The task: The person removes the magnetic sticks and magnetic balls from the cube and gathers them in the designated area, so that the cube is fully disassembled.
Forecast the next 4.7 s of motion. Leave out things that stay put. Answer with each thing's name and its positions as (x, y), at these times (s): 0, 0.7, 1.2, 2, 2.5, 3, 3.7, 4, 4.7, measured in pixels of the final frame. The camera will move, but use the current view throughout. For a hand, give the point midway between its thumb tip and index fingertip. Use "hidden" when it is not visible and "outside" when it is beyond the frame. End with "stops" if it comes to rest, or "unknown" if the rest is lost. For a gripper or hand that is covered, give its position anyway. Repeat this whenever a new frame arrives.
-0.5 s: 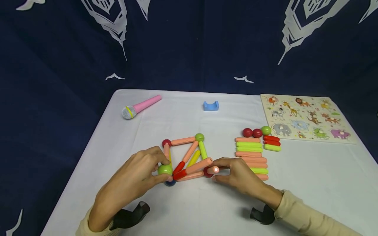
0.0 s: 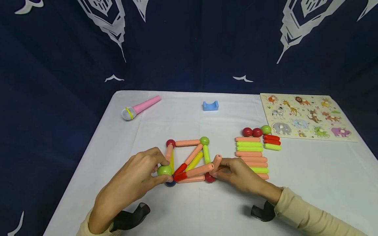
long peach magnetic stick: (216, 165) (243, 157) (281, 155) (277, 152) stops
long peach magnetic stick: (200, 170) (200, 170) (200, 170) (200, 170) (200, 170) (199, 173) (233, 166) (267, 162) (282, 159)
right hand: (216, 174) (256, 160) (296, 155) (292, 152) (239, 161) (198, 175) (233, 167) (266, 162) (282, 158)

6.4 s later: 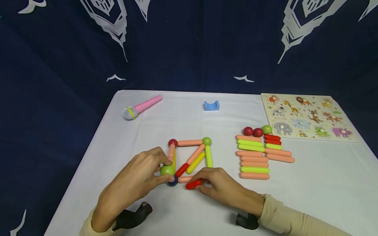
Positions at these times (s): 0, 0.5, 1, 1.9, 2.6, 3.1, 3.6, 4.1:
short red magnetic stick: (194, 185) (250, 172) (286, 165) (279, 162) stops
dark red magnetic ball: (212, 177) (212, 177) (212, 177) (212, 177) (212, 176) (215, 179) (234, 175) (258, 136)
right hand: (198, 185) (255, 173) (292, 166) (280, 160) (212, 178) (213, 179) (235, 177) (260, 137)

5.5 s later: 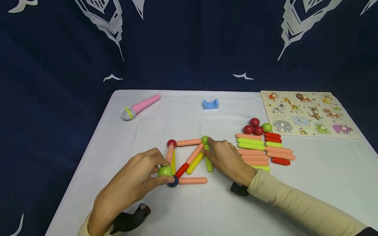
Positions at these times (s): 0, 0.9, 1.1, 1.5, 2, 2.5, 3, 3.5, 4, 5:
lime green magnetic stick: (209, 159) (212, 147) (213, 140) (238, 115) (249, 114) (247, 116) (255, 118) stops
long peach magnetic stick: (193, 180) (193, 180) (193, 180) (193, 180) (193, 180) (193, 180) (185, 180) (181, 182) (185, 187) (280, 146)
right hand: (210, 147) (215, 148) (216, 140) (242, 116) (252, 113) (248, 112) (193, 174) (183, 182) (189, 188) (282, 151)

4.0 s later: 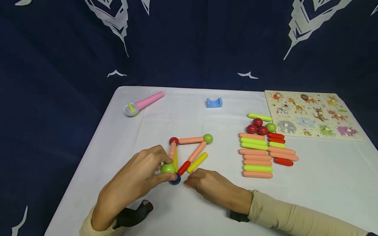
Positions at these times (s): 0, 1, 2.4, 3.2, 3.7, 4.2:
long peach magnetic stick: (189, 185) (286, 146) (303, 142) stops
yellow magnetic stick: (197, 163) (197, 163) (197, 165) (233, 156) (296, 141) (302, 149)
right hand: (192, 186) (287, 151) (207, 160) (241, 158) (303, 146) (307, 151)

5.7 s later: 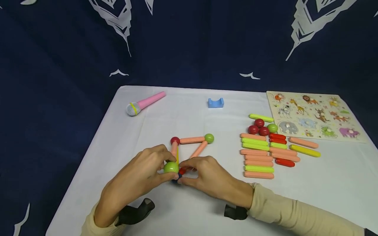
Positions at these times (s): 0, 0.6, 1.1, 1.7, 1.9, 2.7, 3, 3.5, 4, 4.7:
magnetic stick-and-ball frame: (187, 153) (187, 153) (184, 153) (181, 159) (182, 159) (178, 149) stops
green magnetic ball: (171, 168) (171, 170) (181, 173) (213, 157) (213, 157) (216, 158) (238, 133) (270, 109) stops
long peach magnetic stick: hidden hidden hidden (210, 166) (210, 166) (214, 162) (216, 160) (216, 161) (215, 160) (212, 164)
short peach magnetic stick: hidden (173, 158) (176, 162) (199, 161) stops
left hand: (180, 173) (179, 139) (174, 147) (175, 172) (190, 165) (219, 165) (222, 162) (221, 163) (218, 164) (206, 168)
right hand: (183, 174) (179, 178) (189, 180) (218, 161) (228, 150) (216, 158) (240, 132) (272, 108) (269, 107) (211, 168)

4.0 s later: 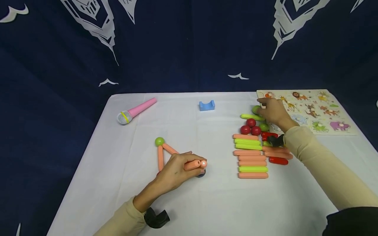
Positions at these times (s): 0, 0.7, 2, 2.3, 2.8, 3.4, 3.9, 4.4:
magnetic stick-and-ball frame: (168, 154) (168, 154) (171, 155) (173, 156) (175, 163) stops
long peach magnetic stick: (203, 165) (202, 168) (217, 160) (252, 161) (284, 169) (280, 167) stops
short peach magnetic stick: (193, 165) (192, 166) (193, 165) (192, 166) (193, 165) (193, 165) (193, 167) (210, 161)
left hand: (209, 168) (198, 172) (194, 172) (194, 171) (171, 177) stops
right hand: (260, 106) (204, 172) (225, 163) (262, 161) (296, 171) (281, 157) (195, 168) (213, 164)

